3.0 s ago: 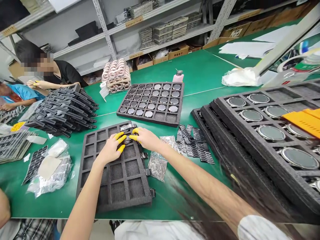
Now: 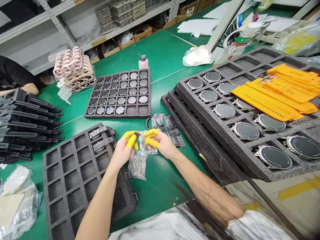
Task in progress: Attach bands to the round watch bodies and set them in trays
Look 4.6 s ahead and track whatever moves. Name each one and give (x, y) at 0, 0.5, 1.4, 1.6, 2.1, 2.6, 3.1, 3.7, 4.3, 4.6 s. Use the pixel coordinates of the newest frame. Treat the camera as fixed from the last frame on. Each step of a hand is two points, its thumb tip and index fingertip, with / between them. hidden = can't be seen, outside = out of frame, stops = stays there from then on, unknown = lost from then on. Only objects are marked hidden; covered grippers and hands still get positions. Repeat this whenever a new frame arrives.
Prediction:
dark metal link band: (136, 139) (142, 136) (155, 151) (149, 163) (153, 163) (141, 155) (141, 154) (141, 157) (125, 155) (141, 149)
round watch body: (120, 110) (120, 110) (120, 111) (123, 111) (131, 125) (137, 150) (136, 150) (135, 152) (102, 140) (137, 151)
left hand: (137, 136)/(138, 135) (142, 140)/(143, 138) (120, 115)/(121, 112) (123, 114)/(124, 111) (134, 129)/(130, 127) (133, 156)/(143, 142) (131, 155)/(143, 142) (139, 155)/(144, 146) (110, 139)/(107, 138) (141, 151)/(135, 145)
right hand: (145, 140)/(145, 137) (147, 139)/(147, 135) (160, 138)/(159, 139) (157, 145)/(157, 144) (146, 149)/(147, 153) (137, 154)/(142, 159) (136, 157)/(143, 162) (139, 150)/(142, 156) (135, 164)/(137, 165) (143, 141)/(142, 142)

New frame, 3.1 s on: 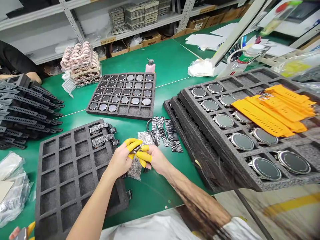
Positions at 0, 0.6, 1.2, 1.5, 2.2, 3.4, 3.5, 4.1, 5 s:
dark metal link band: (139, 153) (140, 156) (125, 151) (140, 149) (120, 150) (135, 145) (136, 145) (135, 149) (137, 154)
round watch body: (135, 149) (135, 150) (104, 135) (134, 150) (114, 144) (130, 149) (130, 150) (129, 153) (135, 155)
left hand: (129, 153)/(143, 141) (139, 153)/(144, 145) (112, 134)/(109, 133) (140, 150)/(135, 144) (128, 141)/(124, 136) (136, 151)/(136, 140) (138, 152)/(139, 142) (143, 156)/(143, 145) (135, 154)/(142, 143)
right hand: (135, 154)/(141, 161) (139, 149)/(140, 155) (133, 162)/(135, 163) (143, 140)/(142, 142) (135, 141)/(133, 143) (140, 145)/(140, 143) (140, 147)/(141, 140) (139, 150)/(136, 146) unknown

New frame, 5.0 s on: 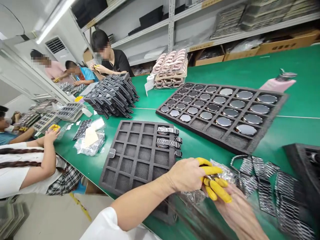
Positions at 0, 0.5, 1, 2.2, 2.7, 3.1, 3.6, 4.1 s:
dark metal link band: (213, 180) (212, 177) (209, 177) (184, 165) (165, 156) stops
round watch body: (207, 179) (207, 176) (205, 174) (175, 161) (162, 159) stops
square smartwatch body: (112, 153) (112, 153) (112, 153) (112, 153) (111, 155) (111, 151) (168, 184) (173, 189)
left hand: (204, 178)/(220, 172) (200, 175)/(218, 170) (212, 182)/(224, 172) (170, 159)/(179, 158) (113, 155)/(112, 148) (114, 153)/(115, 151) (160, 186)/(159, 192) (178, 195)/(176, 196)

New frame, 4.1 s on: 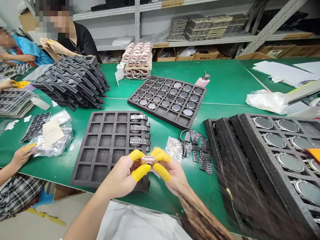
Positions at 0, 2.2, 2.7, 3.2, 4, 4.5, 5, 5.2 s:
square smartwatch body: (149, 161) hidden (238, 90) (235, 95) stops
dark metal link band: hidden hidden hidden (193, 128) (189, 142) (159, 143) (164, 143) (162, 150)
right hand: (154, 165)/(150, 165) (233, 90)/(239, 88) (240, 88)/(251, 85) (207, 148)/(205, 143) (188, 132)/(184, 134) (168, 157)/(163, 156) unknown

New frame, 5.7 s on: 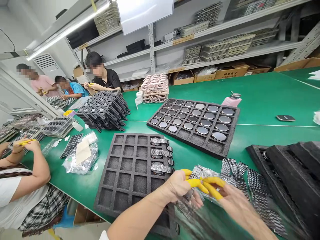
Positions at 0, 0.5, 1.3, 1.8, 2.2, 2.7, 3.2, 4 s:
dark metal link band: (199, 183) (194, 176) (205, 182) (233, 198) (253, 200) (213, 184) stops
round watch body: (173, 129) (173, 129) (173, 129) (173, 129) (173, 122) (207, 170) (206, 175) (206, 169)
left hand: (207, 183)/(200, 181) (203, 172)/(203, 176) (212, 179)/(209, 179) (189, 146)/(187, 144) (181, 126)/(177, 123) (206, 169)/(211, 162) (195, 173)/(223, 174) (207, 177)/(229, 173)
right hand: (205, 186)/(202, 184) (219, 173)/(216, 177) (221, 175)/(214, 176) (279, 192)/(247, 187) (282, 188)/(250, 184) (233, 180)/(217, 182) (217, 179)/(214, 190) (227, 176)/(214, 182)

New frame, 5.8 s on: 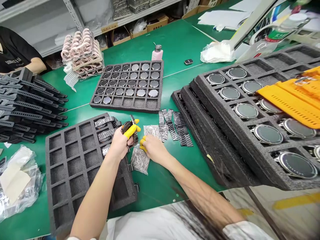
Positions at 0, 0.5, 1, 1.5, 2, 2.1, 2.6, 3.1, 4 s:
dark metal link band: (134, 129) (150, 134) (150, 133) (149, 140) (148, 139) (148, 139) (150, 140) (151, 140) (120, 166)
round watch body: (127, 128) (144, 137) (143, 138) (143, 143) (145, 138) (145, 138) (145, 132) (147, 134) (110, 173)
left hand: (138, 125)/(138, 126) (148, 141)/(149, 129) (149, 141)/(150, 130) (156, 146)/(156, 139) (138, 141)/(152, 130) (138, 141)/(153, 130) (143, 141)/(154, 129) (150, 140)/(156, 133) (104, 176)/(114, 165)
right hand: (142, 146)/(143, 148) (160, 131)/(158, 131) (156, 135)/(155, 136) (155, 140)/(154, 136) (148, 142)/(149, 149) (148, 141)/(150, 149) (153, 135)/(151, 142) (152, 136)/(152, 143) (132, 163)/(115, 166)

